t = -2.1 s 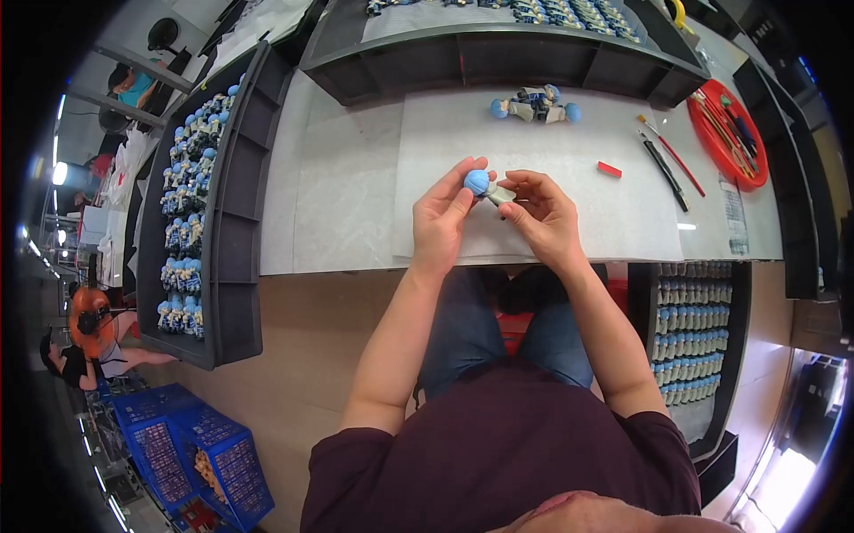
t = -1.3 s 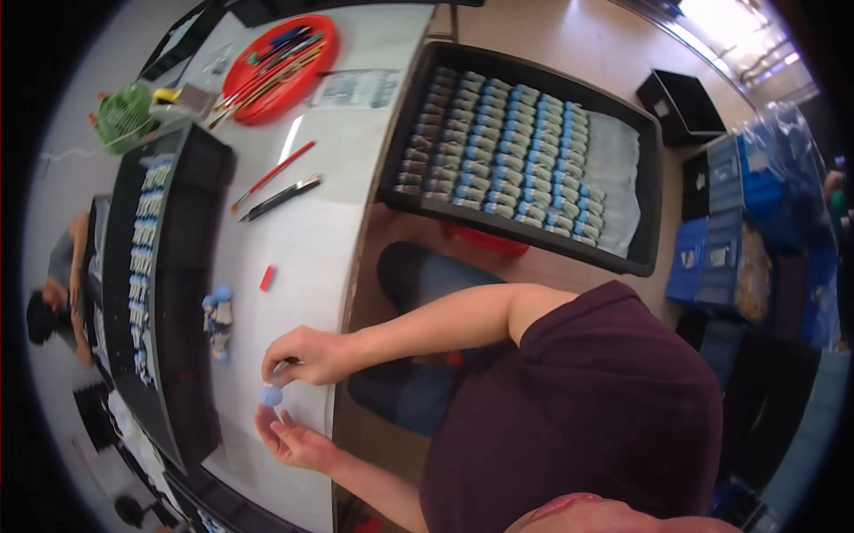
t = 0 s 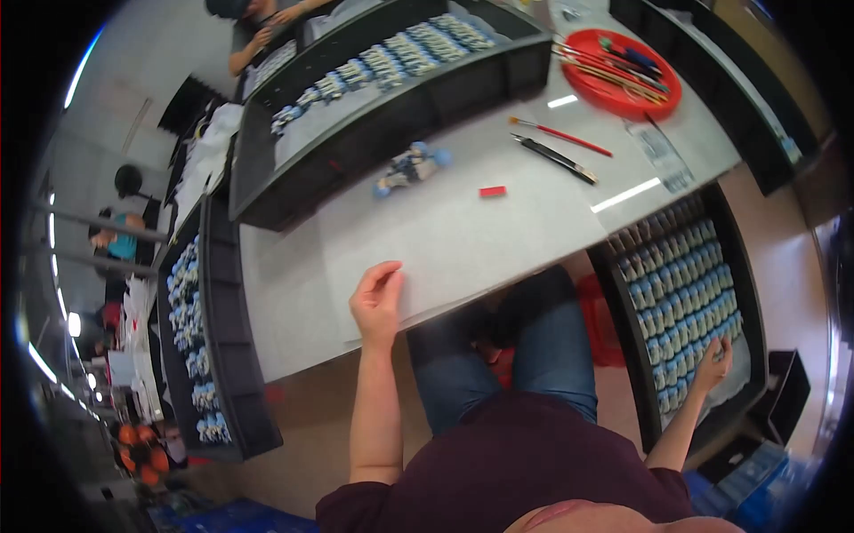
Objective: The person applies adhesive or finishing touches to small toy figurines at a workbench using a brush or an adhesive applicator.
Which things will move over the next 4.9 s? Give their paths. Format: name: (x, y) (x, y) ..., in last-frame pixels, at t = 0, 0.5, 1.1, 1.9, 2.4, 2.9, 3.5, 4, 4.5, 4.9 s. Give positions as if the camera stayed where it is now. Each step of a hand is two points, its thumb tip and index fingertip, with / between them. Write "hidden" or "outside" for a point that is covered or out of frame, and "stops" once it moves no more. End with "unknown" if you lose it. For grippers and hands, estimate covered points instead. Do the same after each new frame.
bunch of blue-haired figurines: hidden (278, 121) (278, 121) (278, 121) (278, 121) (292, 127) (294, 129) (231, 112) (375, 231) (358, 217)
bunch of blue-haired figurines: hidden (322, 92) (322, 92) (322, 92) (322, 92) (322, 92) (305, 93) (434, 133) (414, 226) (420, 214)
left hand: (397, 276)/(397, 266) (414, 278)/(414, 266) (400, 282)/(400, 271) (278, 155)/(274, 147) (288, 133)/(281, 119) (303, 129)/(288, 118) (299, 135)/(295, 121) (244, 110)/(240, 81) (383, 253)/(395, 220) (324, 119)/(322, 89)
right hand: (717, 341)/(726, 339) (415, 211)/(403, 186) (480, 242)/(475, 221) (491, 255)/(484, 240) (497, 243)/(492, 228) (308, 104)/(297, 99) (286, 100)/(285, 86) (408, 130)/(409, 110) (411, 232)/(393, 201) (383, 97)/(371, 83)

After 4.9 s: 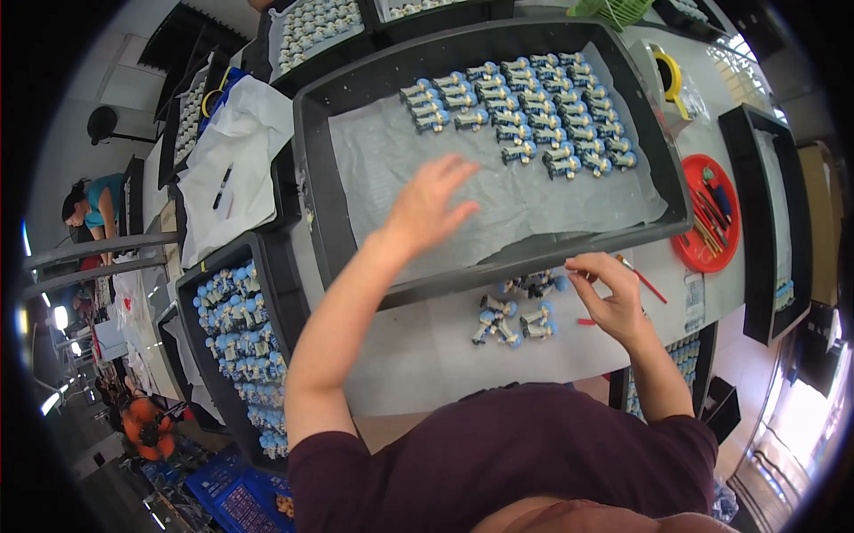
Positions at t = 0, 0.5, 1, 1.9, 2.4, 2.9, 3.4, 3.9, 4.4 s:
bunch of blue-haired figurines: (424, 107) (432, 107) (421, 113) (426, 361) (451, 368) (462, 370) (482, 335) (489, 350) hidden
bunch of blue-haired figurines: (460, 100) (460, 100) (460, 100) (460, 104) (460, 105) (462, 107) (557, 316) (519, 339) hidden
left hand: (472, 211)/(473, 167) (431, 135)/(438, 92) (425, 140)/(427, 100) (453, 394)/(431, 342) (473, 390)/(454, 349) (483, 392)/(470, 353) (505, 351)/(486, 322) (494, 349)/(478, 326) (514, 349)/(515, 344)
right hand: (575, 278)/(573, 262) (629, 284)/(628, 276) (489, 140)/(474, 113) (471, 115)/(432, 97) (471, 117)/(440, 101) (446, 104)/(427, 79) (567, 332)/(543, 321) (530, 336)/(510, 331) (596, 348)/(576, 341)

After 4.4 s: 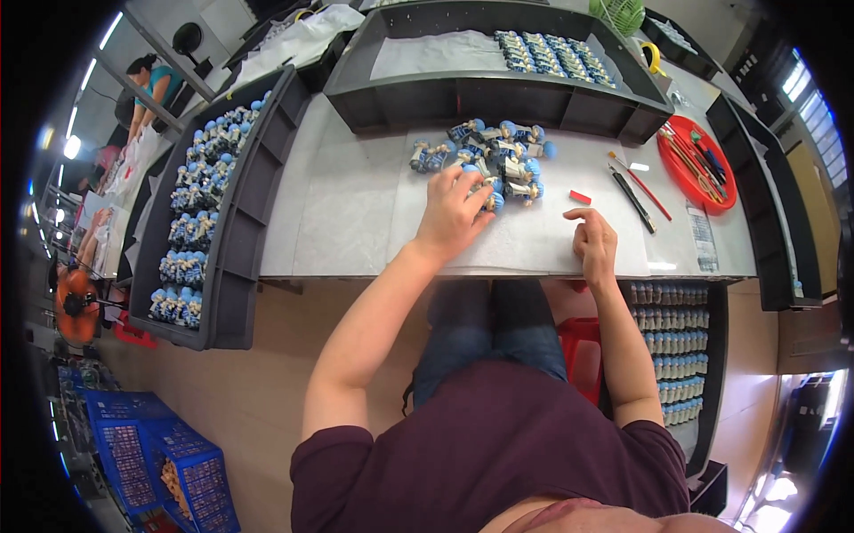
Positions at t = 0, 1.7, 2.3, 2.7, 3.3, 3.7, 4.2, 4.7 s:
blue-haired toy figurine: (482, 197) (511, 217) (517, 216) (518, 211) (521, 217) (666, 284) (656, 450) hidden
left hand: (488, 217)/(492, 193) (494, 195)/(507, 195) (500, 197)/(512, 195) (502, 205)/(508, 189) (497, 224)/(506, 196) (474, 208)/(484, 194) (472, 208)/(482, 196) (497, 224)/(503, 212)
right hand: (593, 211)/(568, 219) (531, 230)/(522, 223) (534, 231)/(532, 219) (525, 238)/(537, 208) (524, 234)/(532, 212) (662, 296)/(673, 289) (656, 452)/(661, 453) (682, 417)/(688, 418)

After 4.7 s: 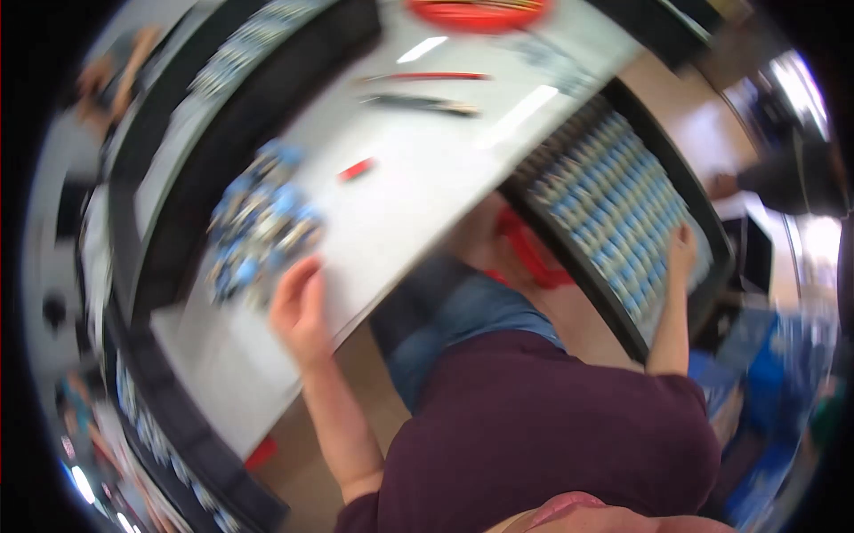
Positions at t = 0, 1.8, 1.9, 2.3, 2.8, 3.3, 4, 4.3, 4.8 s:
left hand: (313, 281)/(307, 264) (274, 282)/(280, 254) (273, 282)/(280, 254) (274, 281)/(282, 255) (293, 278)/(282, 257) (298, 282)/(278, 259) (301, 283)/(283, 259) stops
right hand: (671, 227)/(677, 222) (327, 289)/(308, 267) (327, 291)/(309, 268) (326, 290)/(307, 265) (335, 290)/(313, 234) (341, 286)/(313, 236) (329, 286)/(312, 250) (330, 288)/(313, 256) (334, 271)/(324, 253)

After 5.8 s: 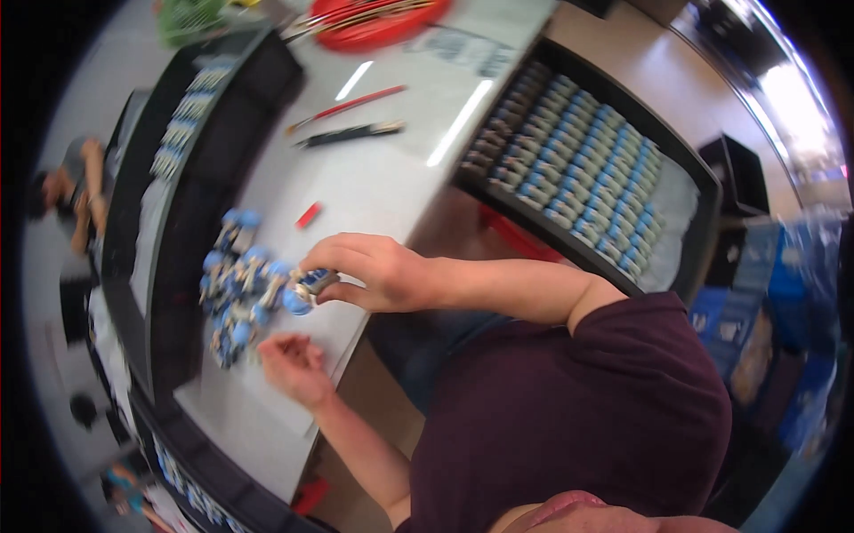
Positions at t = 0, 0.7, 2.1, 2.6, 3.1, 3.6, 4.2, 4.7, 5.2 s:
blue-haired toy figurine: (308, 288) (371, 271) (326, 307) (330, 306) (334, 287) (340, 300) (334, 300) (331, 300) (319, 298)
black utility knife: (350, 133) (350, 133) (350, 133) (350, 133) (338, 123) (344, 177) (346, 279) (351, 251) (364, 234)
left hand: (255, 347)/(286, 339) (324, 321)/(313, 294) (322, 319)/(301, 297) (320, 316)/(305, 294) (330, 303)/(313, 282) (327, 303)/(326, 286) (331, 301)/(326, 289) (315, 297)/(322, 289) (309, 311)/(302, 289)
right hand: (328, 299)/(308, 268) (389, 266)/(375, 236) (354, 294)/(324, 269) (355, 296)/(328, 269) (339, 130)/(326, 118) (339, 171)/(322, 168) (344, 281)/(329, 280) (350, 251)/(337, 244) (362, 240)/(349, 233)

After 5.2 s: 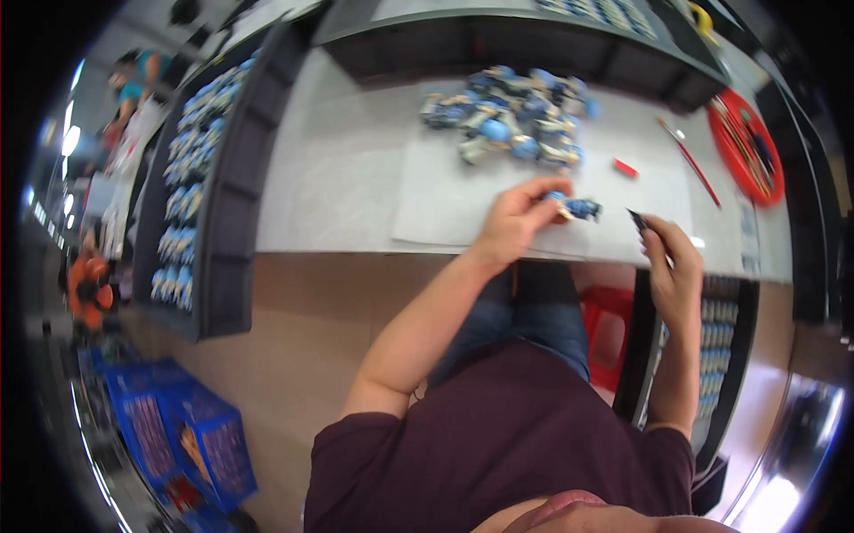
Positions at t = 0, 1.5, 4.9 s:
right hand: (648, 235)/(646, 221) (596, 224)/(617, 228) (591, 219)/(611, 227)

